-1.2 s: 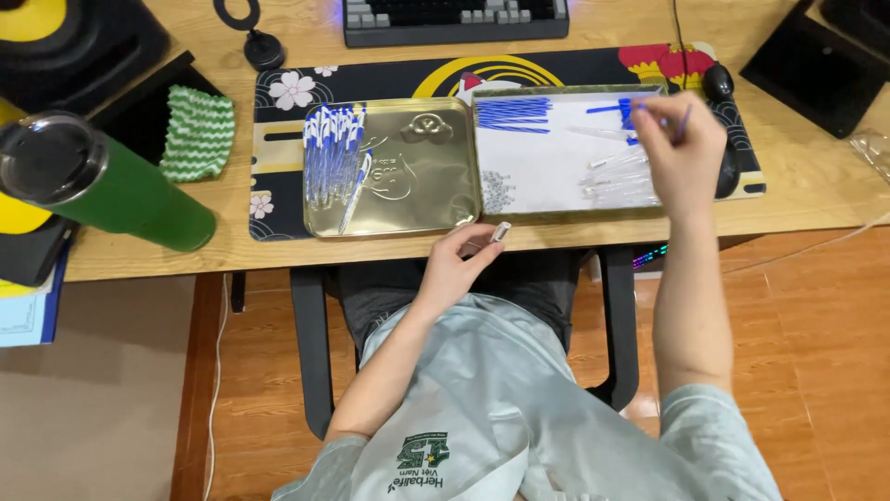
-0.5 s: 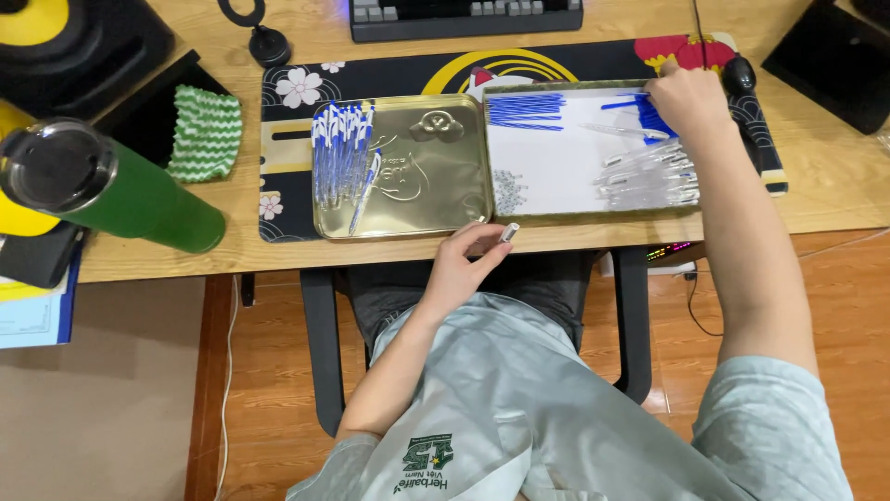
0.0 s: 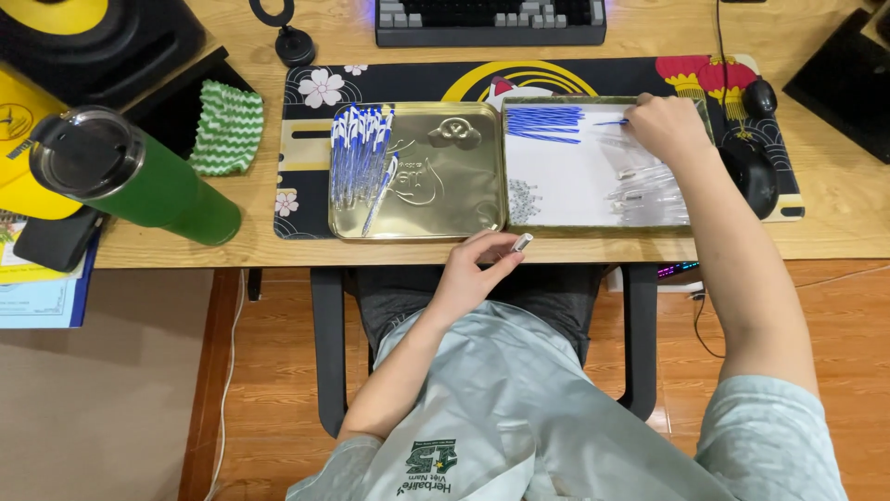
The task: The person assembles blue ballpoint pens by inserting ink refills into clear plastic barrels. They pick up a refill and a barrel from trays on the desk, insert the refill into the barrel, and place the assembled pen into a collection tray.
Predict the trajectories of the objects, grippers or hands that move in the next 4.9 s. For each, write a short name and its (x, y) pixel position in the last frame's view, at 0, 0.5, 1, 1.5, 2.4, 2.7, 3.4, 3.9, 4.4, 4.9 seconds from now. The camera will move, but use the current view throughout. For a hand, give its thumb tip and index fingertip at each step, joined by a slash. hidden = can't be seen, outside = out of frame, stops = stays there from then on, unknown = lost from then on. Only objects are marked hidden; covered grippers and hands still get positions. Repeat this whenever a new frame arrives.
clear pen barrel with white clip: (516, 248) (504, 250) (504, 252) (490, 248) (541, 183) (633, 137) (535, 139) (519, 168) (535, 114) (531, 116)
blue ink refill: hidden hidden hidden (498, 257) (513, 232) (505, 223) (485, 207) (480, 210) (511, 162) (536, 124)
thin blue refill rod: hidden hidden (671, 107) hidden hidden (645, 186) (540, 155) (538, 189) (561, 166) (583, 144)
left hand: (519, 255)/(523, 242) (510, 247)/(512, 233) (507, 245)/(511, 230) (477, 231)/(461, 200) (510, 243)/(513, 231) (504, 240)/(505, 228) (487, 229)/(492, 218) (491, 228)/(494, 220) (489, 229)/(495, 209) (489, 226)/(496, 211)
right hand: (632, 123)/(643, 127) (676, 115)/(681, 115) (658, 110)/(655, 99) (515, 269)/(515, 250) (525, 197)/(521, 191) (595, 151)/(589, 152) (534, 173)/(538, 168) (512, 196)/(511, 193) (541, 139)/(546, 136) (549, 127)/(560, 130)

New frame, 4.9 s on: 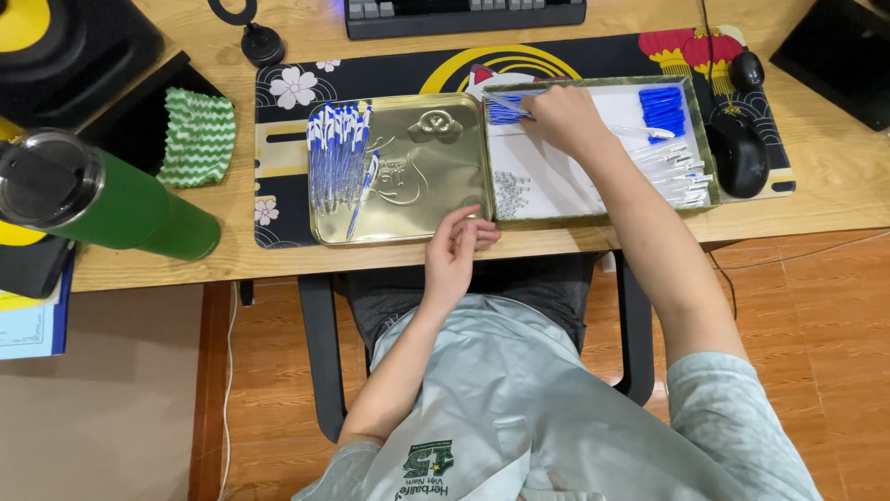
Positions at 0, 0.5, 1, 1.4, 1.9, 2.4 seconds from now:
clear pen barrel with white clip: (512, 106) (564, 100) (647, 152) (646, 169) hidden hidden
thin blue refill rod: (566, 134) (586, 111) (678, 148) (685, 166) stops
assembled blue and white pen: (362, 196) (362, 196) (362, 196) (362, 196) (369, 186) (376, 175)
left hand: (473, 226)/(480, 209) (472, 226)/(479, 209) (476, 226)/(483, 210) (461, 219)/(468, 202) (378, 180)/(373, 170) (379, 180)/(369, 173)
right hand: (531, 116)/(543, 118) (579, 121)/(573, 95) (671, 176)/(669, 174) (676, 190)/(672, 186) (677, 193)/(681, 191) (674, 198)/(677, 190)

